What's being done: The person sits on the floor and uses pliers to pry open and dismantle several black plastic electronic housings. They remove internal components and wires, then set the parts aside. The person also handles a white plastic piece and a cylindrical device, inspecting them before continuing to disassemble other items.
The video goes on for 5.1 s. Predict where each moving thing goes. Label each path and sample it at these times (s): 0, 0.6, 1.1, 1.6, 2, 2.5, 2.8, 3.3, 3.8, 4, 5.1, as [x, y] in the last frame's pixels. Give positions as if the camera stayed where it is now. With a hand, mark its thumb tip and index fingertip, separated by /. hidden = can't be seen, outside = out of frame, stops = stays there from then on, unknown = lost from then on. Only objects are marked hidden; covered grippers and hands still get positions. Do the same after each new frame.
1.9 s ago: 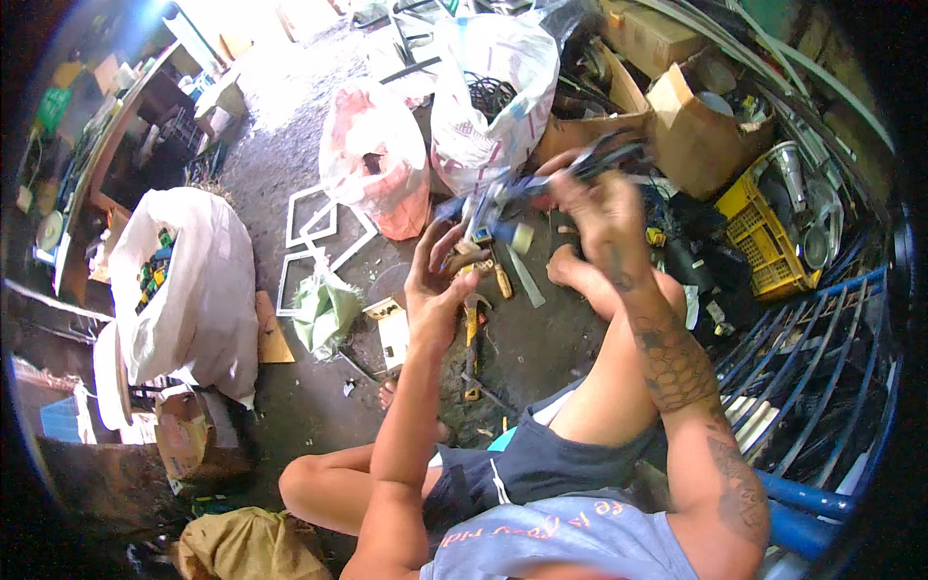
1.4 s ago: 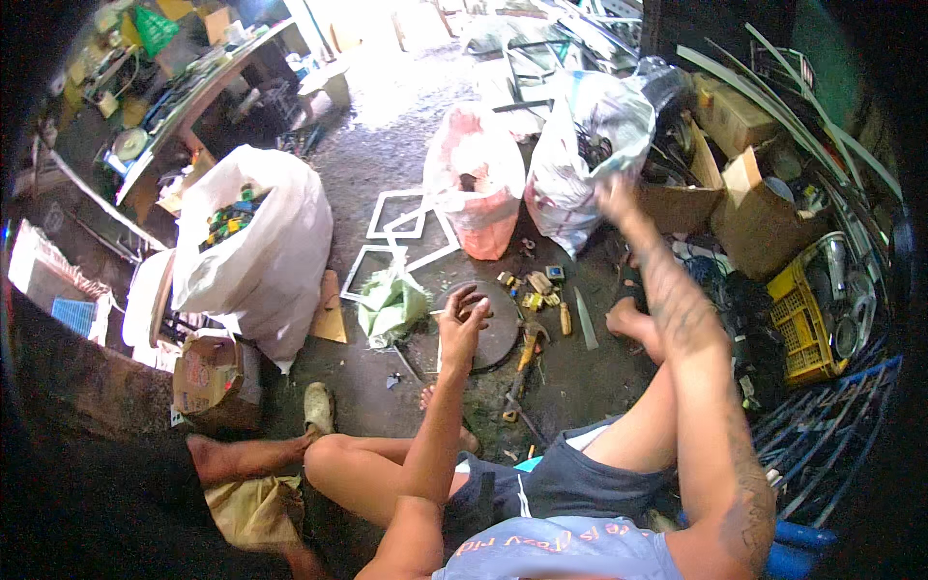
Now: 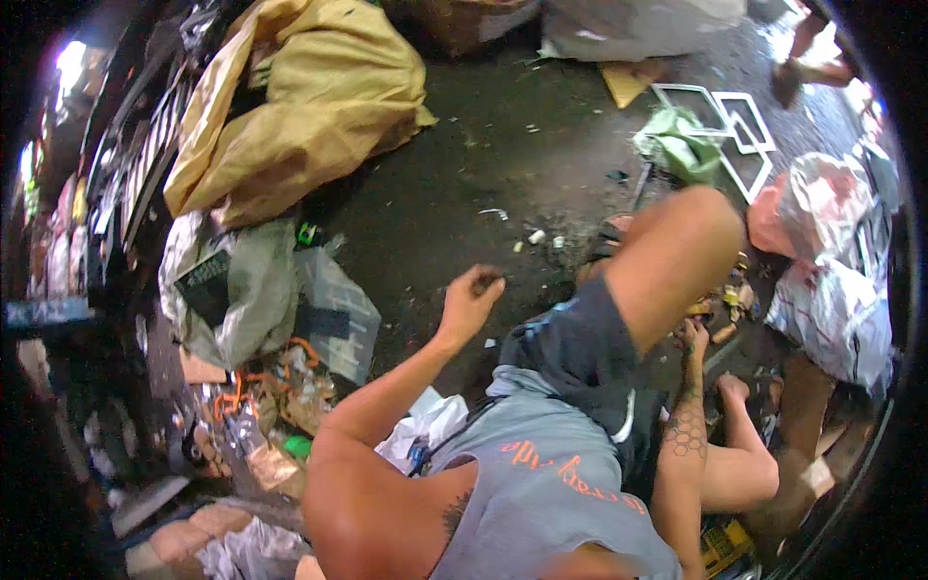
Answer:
cream plastic panel with knobs: [688, 229] [688, 229] [688, 229] [688, 229] [688, 229] [688, 229] [688, 229] [688, 229] [688, 229] [688, 229] [736, 287]
left hand: [512, 283]/[511, 272] [468, 339]/[465, 326] [606, 369]/[626, 352] [664, 389]/[681, 384] [704, 357]/[716, 351] [746, 295]/[751, 283] [746, 294]/[752, 282] [734, 280]/[746, 269] [730, 120]/[724, 111] [675, 194]/[647, 199] [723, 268]/[714, 255]
right hand: [688, 315]/[684, 315] [741, 318]/[739, 320] [850, 426]/[853, 408] [816, 457]/[814, 446] [685, 538]/[691, 529] [658, 556]/[665, 535] [741, 545]/[747, 523] [686, 506]/[709, 482] [781, 502]/[777, 502] [736, 362]/[732, 363] [754, 311]/[766, 297]

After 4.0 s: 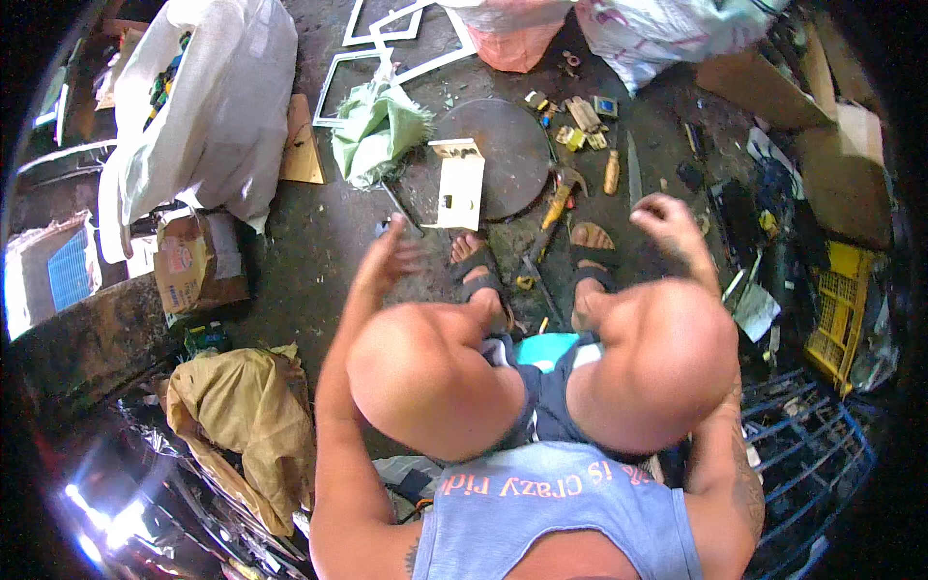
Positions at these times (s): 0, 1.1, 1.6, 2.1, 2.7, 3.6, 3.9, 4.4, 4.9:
cream plastic panel with knobs: [458, 184] [531, 186] [544, 175] [562, 185] [569, 182] outside hidden hidden hidden
wooden-handled screwdriver: [612, 170] [612, 170] [612, 170] [612, 170] [612, 170] [612, 170] [612, 170] [609, 167] [612, 201]
left hand: [395, 215]/[403, 227] [480, 228]/[485, 188] [536, 223]/[537, 139] [557, 236]/[547, 145] [564, 225]/[559, 139] [391, 175]/[391, 162] [454, 189]/[446, 176] [507, 204]/[501, 188] [536, 245]/[529, 227]
right hand: [635, 216]/[637, 213] [576, 174]/[565, 148] [577, 169]/[572, 127] [580, 179]/[551, 183] [588, 179]/[560, 180] [583, 14]/[567, 28] [627, 200]/[625, 174] [601, 180]/[613, 160] [602, 226]/[605, 208]

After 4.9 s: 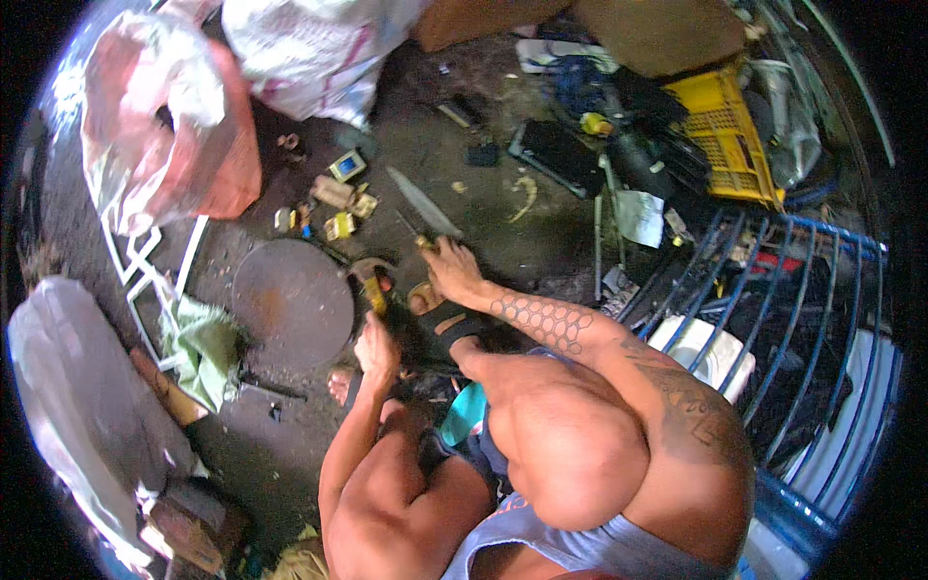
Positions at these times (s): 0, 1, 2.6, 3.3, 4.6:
black ribbed plastic housing: [558, 157] [499, 187] [348, 316] [299, 322] [295, 329]
black power cord: hidden hidden [446, 228] [394, 282] [477, 219]
yellow-handled claw hammer: [376, 302] hidden hidden [378, 347] [378, 347]
left hand: [392, 332]/[375, 322] [417, 316]/[396, 281] [332, 339]/[338, 304] [306, 371]/[276, 319] [289, 361]/[284, 334]
right hand: [432, 271]/[423, 251] [530, 220]/[530, 173] [516, 49]/[514, 59] [514, 107]/[516, 91] [419, 263]/[418, 250]

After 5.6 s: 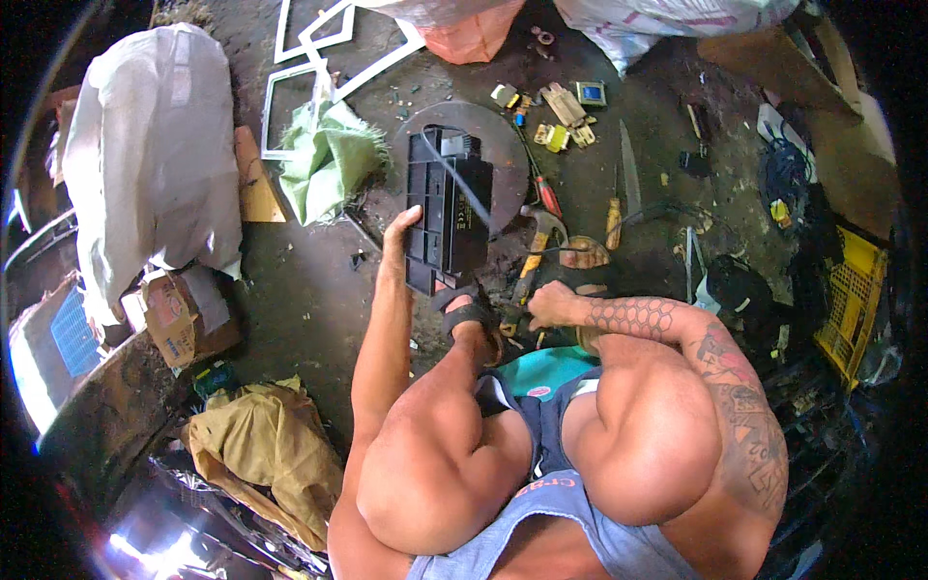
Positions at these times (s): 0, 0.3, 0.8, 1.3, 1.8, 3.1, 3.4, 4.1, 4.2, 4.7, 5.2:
black ribbed plastic housing: [448, 210] [441, 211] [438, 222] [471, 229] [471, 234] [508, 185] [473, 175] [506, 194] [508, 193] [474, 201] [503, 216]
dark metal pliers: [519, 310] [514, 306] [573, 166] [557, 198] [562, 237] [622, 208] [623, 203] [573, 200] [575, 200] [577, 241] [605, 166]
black power cord: [616, 225] [572, 216] [508, 255] [543, 245] [549, 281] [651, 176] [598, 120] [684, 196] [686, 197] [608, 195] [661, 146]
left hand: [416, 208]/[437, 202] [418, 212]/[431, 204] [417, 231]/[423, 193] [456, 235]/[451, 187] [468, 270]/[452, 204] [508, 218]/[465, 144] [485, 210]/[429, 144] [503, 237]/[465, 166] [506, 236]/[464, 165] [478, 243]/[449, 182] [508, 229]/[495, 193]
right hand: [537, 335]/[547, 316] [537, 317]/[542, 309] [580, 223]/[567, 214] [592, 229]/[568, 203] [592, 276]/[588, 274] [638, 262]/[605, 234] [638, 259]/[619, 225] [588, 237]/[590, 216] [587, 236]/[588, 216] [604, 285]/[606, 285] [612, 217]/[591, 209]

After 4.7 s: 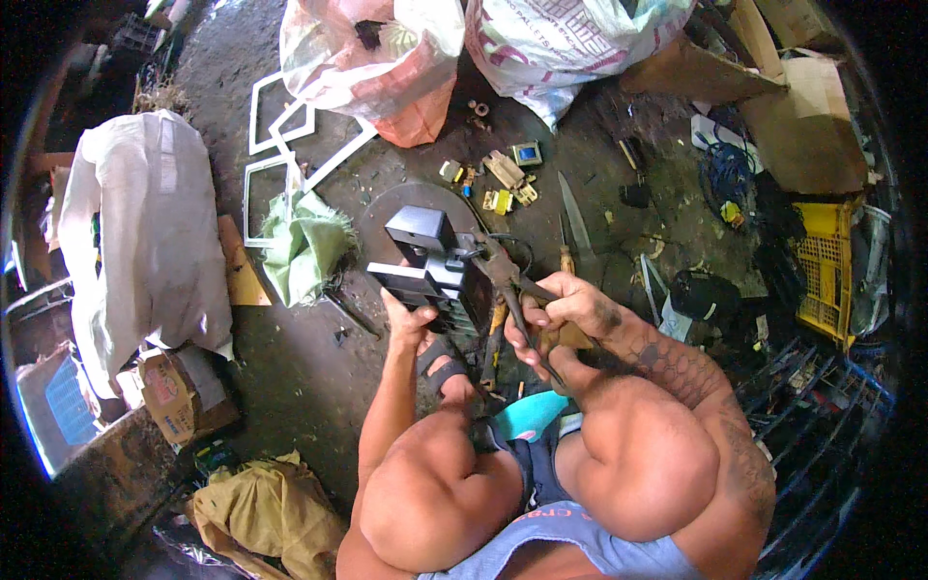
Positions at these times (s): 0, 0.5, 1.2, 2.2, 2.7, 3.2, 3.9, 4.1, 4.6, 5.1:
black ribbed plastic housing: [431, 271] [459, 280] [449, 276] [463, 282] [457, 291] [462, 275] [450, 270] [439, 287] [458, 268] [456, 271]
dark metal pliers: [515, 290] [539, 220] [529, 266] [537, 247] [530, 267] [531, 269] [529, 256] [518, 281] [529, 264] [531, 256]
black power cord: [522, 246] [559, 195] [610, 250] stops
left hand: [438, 307]/[409, 257] [463, 291]/[449, 261] [453, 290]/[432, 261] [461, 283]/[459, 274] [458, 295]/[449, 280] [454, 285]/[455, 269] [451, 291]/[426, 246] [433, 307]/[429, 270] [454, 281]/[452, 261] [456, 286]/[436, 250]
right hand: [546, 323]/[548, 323] [553, 263]/[534, 260] [543, 303]/[526, 289] [555, 291]/[535, 278] [551, 296]/[550, 284] [556, 303]/[560, 299] [550, 285]/[552, 269] [549, 311]/[548, 307] [553, 302]/[546, 299] [558, 284]/[551, 273]

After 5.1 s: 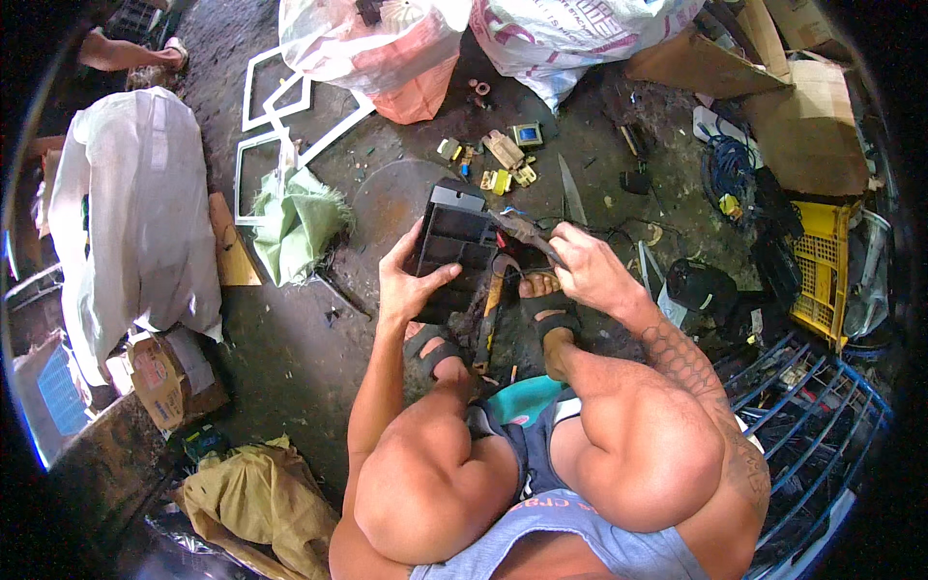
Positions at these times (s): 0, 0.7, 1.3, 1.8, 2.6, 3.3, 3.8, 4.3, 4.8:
black ribbed plastic housing: [454, 249] [410, 243] [499, 264] [293, 272] hidden hidden hidden hidden hidden
black power cord: [621, 232] [621, 232] [621, 232] [621, 232] [616, 246] [684, 249] [849, 254] [827, 55] outside
left hand: [453, 265]/[433, 228] [399, 244]/[411, 243] [479, 273]/[466, 253] [264, 283]/[276, 275] [503, 285]/[513, 241] [514, 236]/[518, 240] [531, 235]/[540, 240] [425, 218]/[443, 199] [375, 262]/[384, 249]
right hand: [558, 266]/[551, 254] [569, 295]/[577, 281] [512, 291]/[510, 254] [539, 259]/[536, 249] [597, 248]/[601, 237] [567, 254]/[562, 255] [548, 260]/[546, 219] unknown

